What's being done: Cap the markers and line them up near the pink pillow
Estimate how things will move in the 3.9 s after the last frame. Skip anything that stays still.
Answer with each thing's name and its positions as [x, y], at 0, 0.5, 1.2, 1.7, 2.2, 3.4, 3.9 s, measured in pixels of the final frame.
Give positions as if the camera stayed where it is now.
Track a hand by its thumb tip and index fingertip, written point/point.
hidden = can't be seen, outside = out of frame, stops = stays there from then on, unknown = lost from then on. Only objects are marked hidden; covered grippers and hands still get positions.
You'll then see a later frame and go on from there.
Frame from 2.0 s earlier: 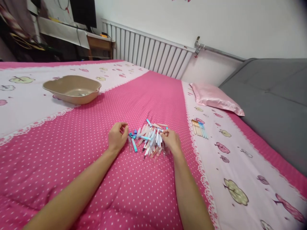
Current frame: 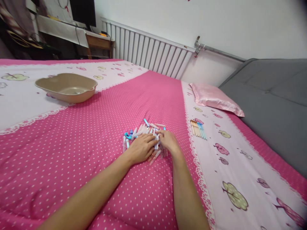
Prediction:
white marker refill: hidden hidden hidden [165, 125] [174, 119] [165, 119] [161, 121]
left hand: [154, 148]/[159, 143] [153, 147]/[160, 145] [155, 146]/[158, 145] [150, 136]/[152, 133] stops
right hand: [161, 134]/[155, 133] [159, 134]/[155, 135] [158, 135]/[153, 136] [166, 125]/[162, 120] [173, 115]/[165, 117] [165, 118]/[170, 105] [161, 120]/[164, 107]

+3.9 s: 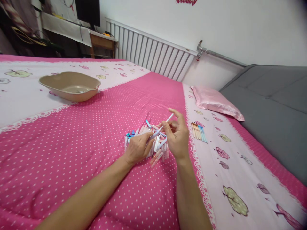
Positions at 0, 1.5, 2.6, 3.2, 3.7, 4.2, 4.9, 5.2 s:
translucent marker barrel: [155, 135] [147, 131] [153, 135] stops
white marker refill: [165, 123] [151, 125] [159, 128] hidden hidden hidden hidden hidden
blue marker cap: hidden [170, 125] [167, 119] [164, 121] [162, 123] stops
left hand: [153, 140]/[154, 134] [147, 135]/[148, 131] [151, 139]/[153, 136] stops
right hand: [165, 122]/[169, 109] [168, 127]/[167, 126] [162, 123]/[163, 122] [159, 125]/[159, 123] [157, 127]/[158, 125] [156, 129]/[158, 125] [155, 130]/[158, 121] [155, 131]/[156, 121]

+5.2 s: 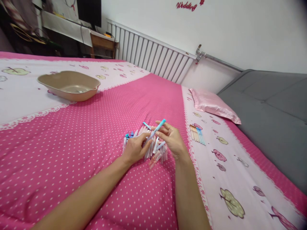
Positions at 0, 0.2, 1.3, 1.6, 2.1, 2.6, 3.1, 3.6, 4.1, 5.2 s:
translucent marker barrel: [152, 135] [152, 135] [152, 135] [152, 135] [153, 134] [152, 137] [151, 136] [153, 134] [152, 135] [122, 124]
blue marker cap: [161, 125] [161, 124] [161, 124] [160, 125] [160, 124] [155, 130] [154, 126] [160, 123] [157, 124] [130, 114]
left hand: [150, 140]/[152, 136] [150, 141]/[151, 136] [150, 140]/[151, 136] [151, 140]/[152, 136] [151, 140]/[152, 135] [152, 141]/[152, 141] [154, 143]/[148, 142] [151, 140]/[152, 143] [152, 142]/[147, 145] [125, 128]/[123, 130]
right hand: [154, 132]/[155, 122] [154, 132]/[155, 124] [153, 130]/[156, 122] [155, 132]/[155, 120] [154, 132]/[152, 125] [151, 136]/[148, 130] [149, 134]/[149, 129] [154, 131]/[154, 124] [151, 132]/[150, 125] [157, 127]/[158, 121]

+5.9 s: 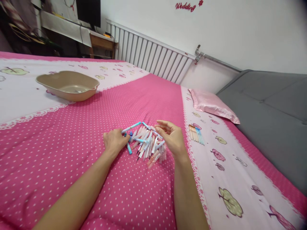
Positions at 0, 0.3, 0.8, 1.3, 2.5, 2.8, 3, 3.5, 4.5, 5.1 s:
translucent marker barrel: [126, 130] [126, 128] [136, 136] [138, 131] [144, 129] [137, 126] [136, 126] [137, 125] [187, 125] [205, 136]
blue marker cap: [136, 125] [137, 122] [146, 137] [149, 128] [153, 123] [136, 114] [134, 112] [133, 110] [195, 114] [211, 126]
left hand: [127, 135]/[124, 138] [128, 131]/[126, 135] [141, 136]/[145, 133] [141, 134]/[141, 132] [141, 133]/[142, 136] [139, 131]/[142, 132] [139, 130]/[141, 130] [139, 130]/[140, 126] [180, 176]/[184, 167] [180, 179]/[181, 165]
right hand: [155, 127]/[156, 121] [155, 128]/[156, 122] [142, 133]/[139, 130] [159, 125]/[162, 124] [158, 131]/[160, 116] [147, 136]/[148, 131] [139, 141]/[139, 137] [138, 139]/[137, 138] [183, 130]/[183, 129] [203, 143]/[203, 142]

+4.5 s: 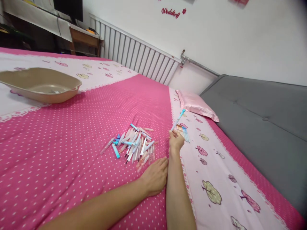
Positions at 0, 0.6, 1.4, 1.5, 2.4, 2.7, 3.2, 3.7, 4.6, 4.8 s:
translucent marker barrel: [175, 126] [192, 135] [195, 135] [194, 135] [192, 136] [192, 136] [192, 136] stops
blue marker cap: [181, 115] [196, 125] [196, 127] [195, 127] [189, 129] stops
right hand: [170, 131]/[171, 130] [189, 142]/[189, 141] [192, 143]/[193, 141] [192, 143]/[193, 141] [194, 144]/[194, 141] [193, 144]/[193, 142] [192, 143]/[192, 141] [195, 144]/[194, 142] [182, 137]/[185, 137] [170, 132]/[173, 131]

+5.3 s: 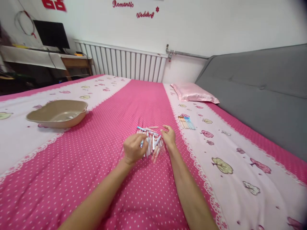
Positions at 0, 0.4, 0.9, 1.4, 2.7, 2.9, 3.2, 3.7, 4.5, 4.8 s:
translucent marker barrel with light blue end: [140, 141] [140, 141] [140, 141] [142, 143] [138, 138] [138, 139] [140, 140] [143, 135] stops
white marker refill: hidden hidden hidden hidden hidden [149, 142] [148, 140] [152, 135] [157, 122] [155, 124]
left hand: [145, 138]/[147, 137] [123, 129]/[125, 128] [137, 140]/[138, 137] [141, 144]/[143, 142] [138, 139]/[139, 137] [137, 139]/[138, 137] [139, 141]/[138, 138] stops
right hand: [162, 129]/[163, 124] [163, 133]/[161, 130] [161, 136]/[159, 133] [156, 140]/[151, 140] [153, 136]/[147, 136] [152, 139]/[145, 139] [151, 137]/[146, 137] [143, 134]/[143, 132] [153, 124]/[159, 113] [152, 125]/[162, 111]

